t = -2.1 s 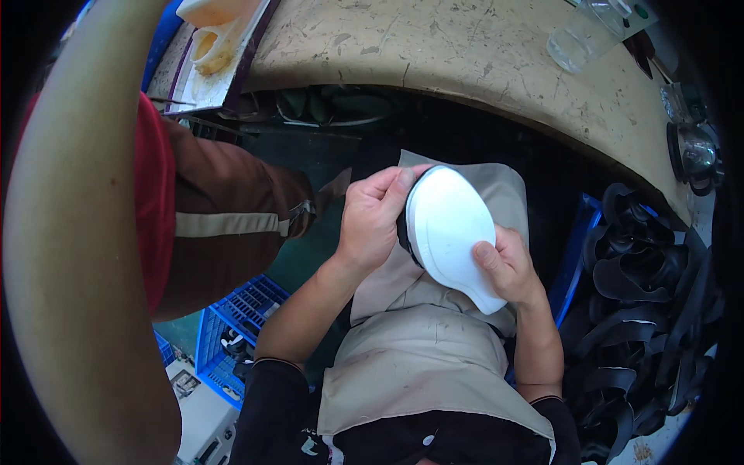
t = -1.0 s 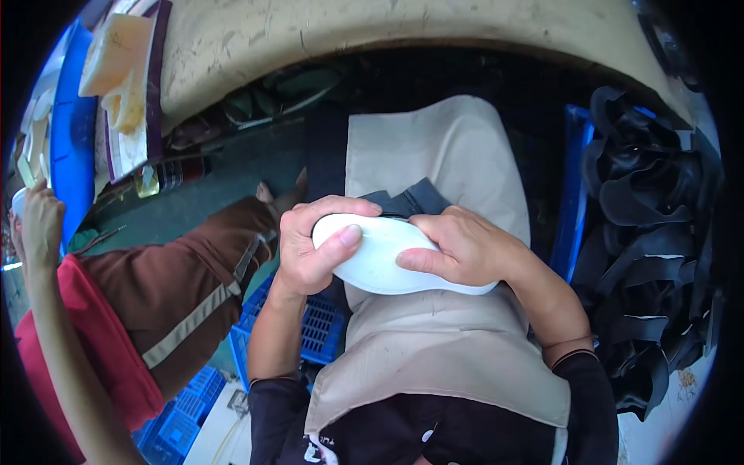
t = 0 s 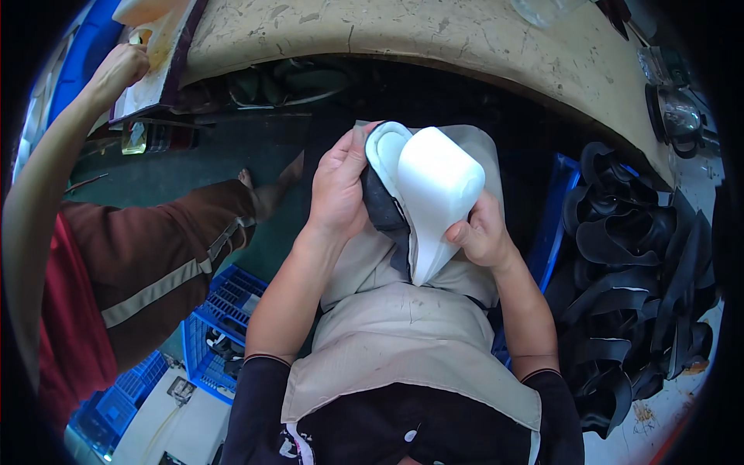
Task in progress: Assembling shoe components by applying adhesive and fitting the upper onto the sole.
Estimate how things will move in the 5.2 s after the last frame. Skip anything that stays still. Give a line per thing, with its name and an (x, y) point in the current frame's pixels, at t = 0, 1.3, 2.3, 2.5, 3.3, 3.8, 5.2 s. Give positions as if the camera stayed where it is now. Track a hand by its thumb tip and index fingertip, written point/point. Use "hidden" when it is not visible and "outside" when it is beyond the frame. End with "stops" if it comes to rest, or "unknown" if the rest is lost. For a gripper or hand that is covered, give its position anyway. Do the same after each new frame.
black sandal with white wedge sole: (421, 198) (418, 175) (407, 203) (409, 205) (401, 228) (406, 132) (343, 194)
left hand: (355, 130)/(386, 127) (367, 111)/(393, 114) (384, 200)/(393, 210) (392, 210)/(401, 215) (378, 298)/(390, 226) (429, 223)/(377, 127) (326, 181)/(335, 176)
right hand: (436, 235)/(429, 175) (432, 209)/(426, 150) (429, 244)/(410, 177) (421, 251)/(406, 186) (402, 274)/(404, 205) (414, 269)/(436, 117) (365, 244)/(362, 214)

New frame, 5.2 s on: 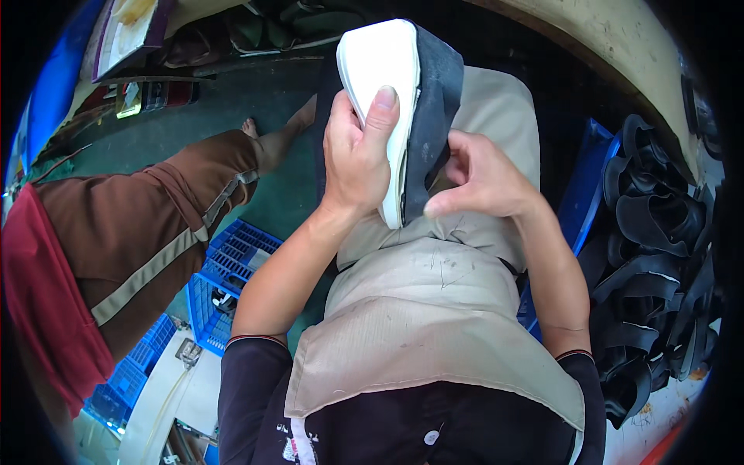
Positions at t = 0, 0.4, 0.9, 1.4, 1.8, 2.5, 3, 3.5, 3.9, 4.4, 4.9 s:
black sandal with white wedge sole: (401, 116) (378, 121) (474, 21) (467, 29) outside (236, 10) (293, 49) (299, 41) (317, 44) (305, 73) (300, 94)
clear squeeze bottle with needle nozzle: hidden hidden hidden hidden hidden hidden hidden (624, 10) hidden (614, 10) outside
left hand: (386, 92)/(388, 95) (350, 94)/(361, 89) outside (452, 69)/outside outside outside (307, 47)/outside (337, 69)/outside (336, 88)/outside (328, 98)/outside (326, 130)/(275, 10)
right hand: (427, 183)/(423, 146) (385, 198)/(393, 154) unknown

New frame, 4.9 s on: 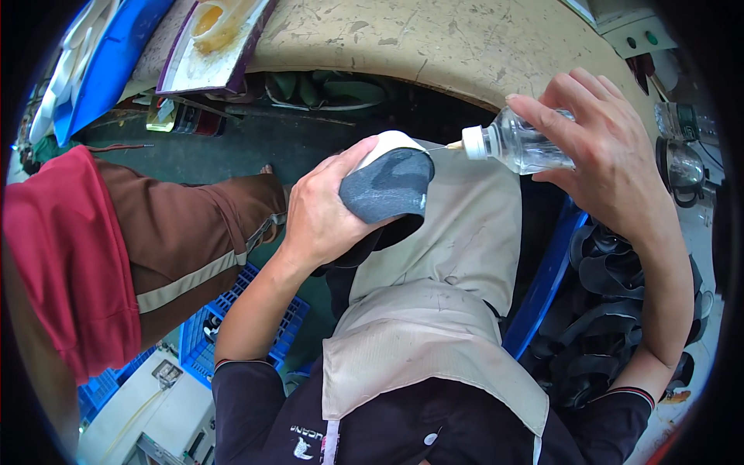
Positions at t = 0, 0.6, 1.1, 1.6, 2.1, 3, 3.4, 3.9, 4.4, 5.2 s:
black sandal with white wedge sole: (384, 192) (349, 247) (370, 273) (442, 228) (423, 239) (444, 265) (455, 294) (473, 286) (492, 316) (452, 301)
clear squeeze bottle with needle nozzle: (525, 141) (515, 220) hidden (567, 132) stops
left hand: (391, 210)/(378, 145) (360, 261)/(345, 192) (382, 280)/(361, 177) (448, 225)/(421, 164) (400, 230)/(416, 186) (432, 276)/(433, 263) (438, 324)/(446, 299) (456, 260)/(459, 252) (473, 269)/(477, 266) (449, 307)/(435, 262)
right hand: (554, 162)/(518, 100) (547, 241)/(513, 190) unknown

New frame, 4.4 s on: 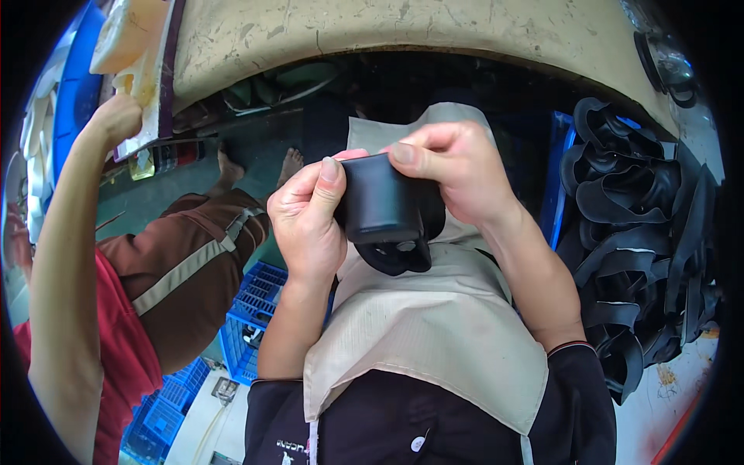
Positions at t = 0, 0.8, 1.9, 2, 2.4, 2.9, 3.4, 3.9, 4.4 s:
black sandal with white wedge sole: (389, 212) (369, 214) (312, 218) (304, 229) (292, 208) (347, 126) (325, 182) (353, 205) (365, 236)
left hand: (334, 164)/(355, 163) (357, 219)/(337, 180) (269, 175)/(281, 201) (265, 179)/(276, 203) (288, 229)/(263, 180) (298, 242)/(283, 206) (304, 154)/(301, 119) (324, 153)/(324, 138) (323, 187)/(330, 180)
right hand: (389, 154)/(390, 166) (322, 136)/(326, 135) (332, 253)/(302, 192) (324, 250)/(294, 194) (309, 238)/(283, 164) (369, 118)/(360, 59) (334, 150)/(313, 112) (370, 144)/(350, 133) (370, 168)/(356, 186)

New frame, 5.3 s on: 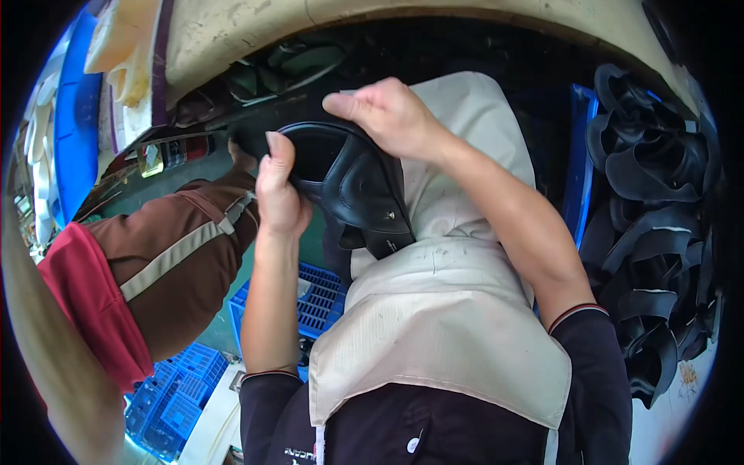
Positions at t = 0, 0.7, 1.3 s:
black sandal with white wedge sole: (355, 184) (313, 174) (275, 182)
left hand: (267, 133)/(323, 127) (221, 151)/(275, 127) (220, 142)/(258, 140)
right hand: (331, 110)/(367, 135) (302, 104)/(298, 117) (330, 214)/(344, 205)

